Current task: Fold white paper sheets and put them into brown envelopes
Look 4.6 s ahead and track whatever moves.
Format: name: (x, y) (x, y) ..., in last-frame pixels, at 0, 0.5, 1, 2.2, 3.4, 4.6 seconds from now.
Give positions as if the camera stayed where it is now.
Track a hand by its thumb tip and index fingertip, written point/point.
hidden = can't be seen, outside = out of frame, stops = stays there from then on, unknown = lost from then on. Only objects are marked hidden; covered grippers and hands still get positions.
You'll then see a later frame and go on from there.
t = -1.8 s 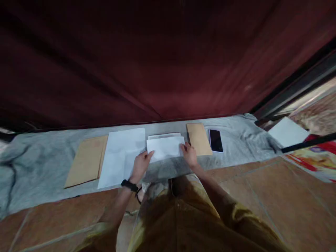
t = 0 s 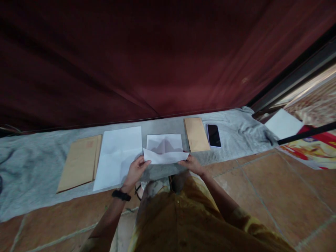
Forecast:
left hand: (150, 161)/(149, 162) (149, 169)/(151, 167) (147, 168)/(149, 168) (147, 148)/(145, 149) stops
right hand: (178, 162)/(177, 162) (182, 161)/(179, 160) (179, 155)/(177, 154) unknown

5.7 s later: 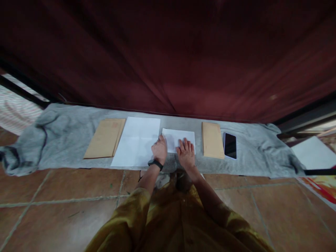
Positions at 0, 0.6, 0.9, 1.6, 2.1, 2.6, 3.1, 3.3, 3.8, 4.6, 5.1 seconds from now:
left hand: (163, 141)/(161, 138) (179, 153)/(177, 145) (179, 157)/(173, 146) (177, 160)/(178, 149) (177, 159)/(175, 151) (177, 159)/(177, 149) (177, 159)/(175, 153) (177, 159)/(177, 149) (177, 159)/(178, 150) (171, 151)/(172, 142) (178, 152)/(173, 142)
right hand: (178, 149)/(180, 141) (179, 149)/(180, 141) (179, 149)/(180, 141) (183, 148)/(184, 141) (165, 142)/(163, 136) (180, 137)/(180, 130) (164, 143)/(161, 137) (167, 137)/(164, 131) (179, 134)/(177, 131) (187, 143)/(188, 146) (188, 147)/(188, 147)

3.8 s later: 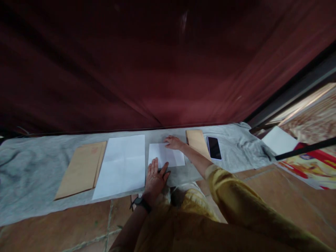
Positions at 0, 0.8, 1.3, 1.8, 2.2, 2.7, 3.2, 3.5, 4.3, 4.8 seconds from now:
folded white paper sheet: (166, 155) (168, 159) (168, 160) (169, 160) (169, 161) (169, 160) (166, 160) (166, 159) stops
left hand: (167, 173)/(167, 163) (160, 167)/(159, 157) (167, 165)/(161, 156) (164, 184)/(165, 172) (159, 182)/(166, 173) (157, 175)/(163, 172) (157, 178)/(159, 174) (156, 166)/(156, 171) (154, 160)/(154, 161) (154, 158)/(152, 161)
right hand: (166, 146)/(164, 144) (175, 154)/(177, 157) (177, 158)/(177, 158) unknown

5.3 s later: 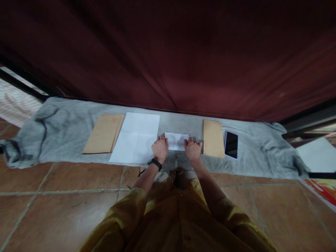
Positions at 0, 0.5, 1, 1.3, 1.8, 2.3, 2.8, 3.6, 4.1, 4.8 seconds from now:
left hand: (166, 139)/(163, 140) (166, 139)/(163, 140) (166, 139)/(164, 139) (166, 140)/(164, 139) (167, 142)/(169, 135) (174, 150)/(177, 143) (181, 162)/(179, 146) (179, 162)/(176, 148) (175, 160)/(169, 146) (176, 146)/(171, 135)
right hand: (186, 141)/(189, 142) (186, 141)/(190, 141) (186, 142)/(190, 141) (185, 144)/(184, 136) (183, 145)/(181, 139) (181, 145)/(180, 139) (181, 144)/(181, 139) (175, 149)/(174, 141) (184, 149)/(185, 141) (184, 148)/(185, 139)

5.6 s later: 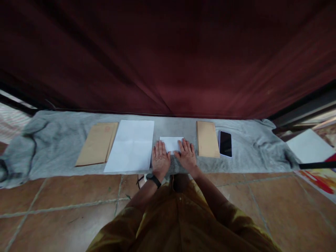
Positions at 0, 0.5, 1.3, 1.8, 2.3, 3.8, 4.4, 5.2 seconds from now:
left hand: (170, 154)/(164, 144) (175, 170)/(172, 156) (176, 169)/(172, 158) (175, 169)/(172, 156) (172, 167)/(171, 155) (173, 157)/(171, 146) (172, 158)/(169, 147) (170, 147)/(175, 141)
right hand: (175, 152)/(179, 142) (176, 151)/(177, 142) (164, 148)/(159, 144) (172, 141)/(169, 136) (177, 139)/(173, 139) (181, 162)/(176, 157) (178, 153)/(181, 144) (179, 153)/(183, 144)

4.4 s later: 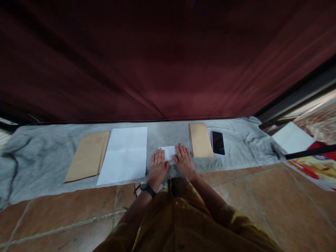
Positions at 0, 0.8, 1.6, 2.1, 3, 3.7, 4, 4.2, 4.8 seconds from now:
folded white paper sheet: (170, 155) (172, 154) (163, 148) (169, 156) stops
left hand: (168, 162)/(164, 151) (165, 152)/(169, 145) (162, 153)/(159, 154) (158, 156)/(155, 154) (158, 156)/(157, 155) (160, 156)/(160, 149) (166, 160)/(171, 150) (168, 162)/(171, 154) (141, 159)/(132, 153)
right hand: (174, 157)/(176, 147) (175, 157)/(178, 147) (180, 154)/(179, 149) (181, 155)/(180, 155) (179, 156)/(178, 153) (173, 164)/(171, 156) stops

